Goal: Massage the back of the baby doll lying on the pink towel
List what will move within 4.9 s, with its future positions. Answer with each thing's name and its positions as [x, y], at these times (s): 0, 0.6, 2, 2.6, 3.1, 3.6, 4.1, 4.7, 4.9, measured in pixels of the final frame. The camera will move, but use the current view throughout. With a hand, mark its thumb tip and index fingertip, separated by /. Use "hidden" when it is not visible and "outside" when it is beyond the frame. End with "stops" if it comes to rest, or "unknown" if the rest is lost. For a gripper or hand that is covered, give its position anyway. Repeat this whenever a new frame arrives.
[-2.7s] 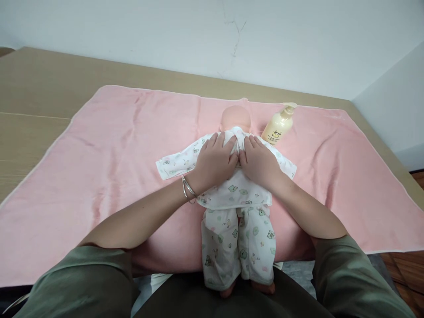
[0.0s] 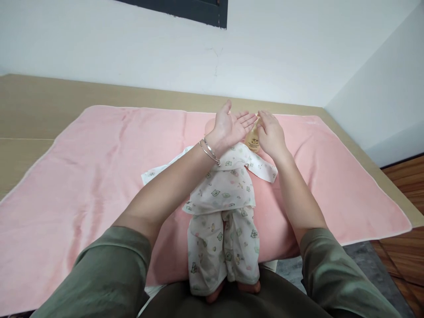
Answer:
left hand: [231, 101]/[244, 108] [212, 117]/[225, 118] unknown
right hand: [258, 124]/[253, 113] [263, 122]/[255, 117] [152, 317]/[146, 224] unknown

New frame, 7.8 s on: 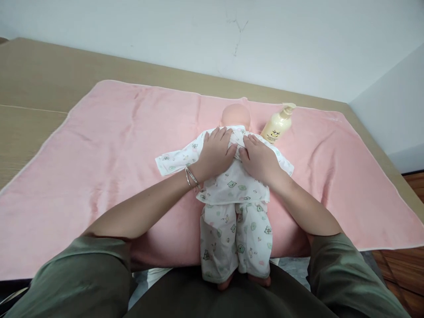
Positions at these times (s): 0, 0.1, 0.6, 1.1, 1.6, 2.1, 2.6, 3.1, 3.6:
left hand: [233, 143]/[232, 133] [236, 148]/[233, 135] [233, 146]/[231, 132] [232, 147]/[232, 133] [233, 148]/[234, 133] [233, 148]/[233, 133] [234, 148]/[234, 133] [238, 154]/[237, 138] [237, 154]/[237, 138]

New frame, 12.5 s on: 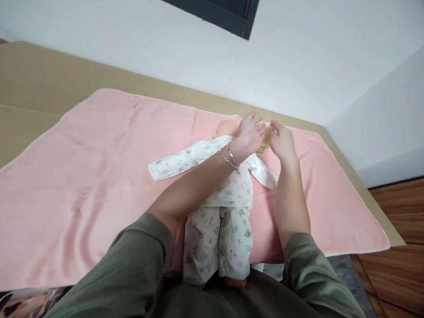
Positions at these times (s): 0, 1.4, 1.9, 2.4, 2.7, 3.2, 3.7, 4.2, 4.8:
left hand: [254, 110]/[263, 114] [247, 138]/[260, 112] [230, 141]/[248, 132] unknown
right hand: [271, 131]/[265, 124] [242, 199]/[254, 137] [206, 206]/[239, 148] [222, 155]/[215, 145] [221, 159]/[224, 145] [219, 162]/[215, 150] [225, 162]/[231, 151] [227, 156]/[229, 152] [229, 157]/[231, 151]

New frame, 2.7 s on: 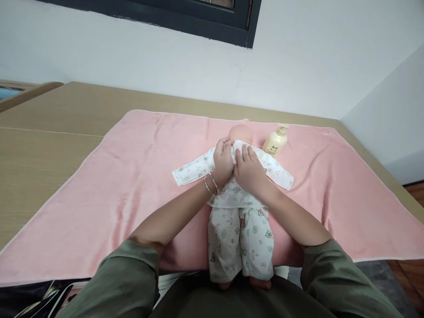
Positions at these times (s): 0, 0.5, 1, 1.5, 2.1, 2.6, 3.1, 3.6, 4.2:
left hand: [230, 143]/[232, 140] [227, 144]/[230, 140] [230, 153]/[233, 149] [233, 155]/[233, 152] [236, 156]/[235, 154] [238, 157]/[233, 147] [236, 153]/[234, 153] stops
right hand: [235, 160]/[237, 147] [235, 164]/[230, 153] [240, 164]/[244, 152] [242, 157]/[242, 154] [243, 158]/[245, 153] [242, 153]/[247, 144] [241, 159]/[246, 149] stops

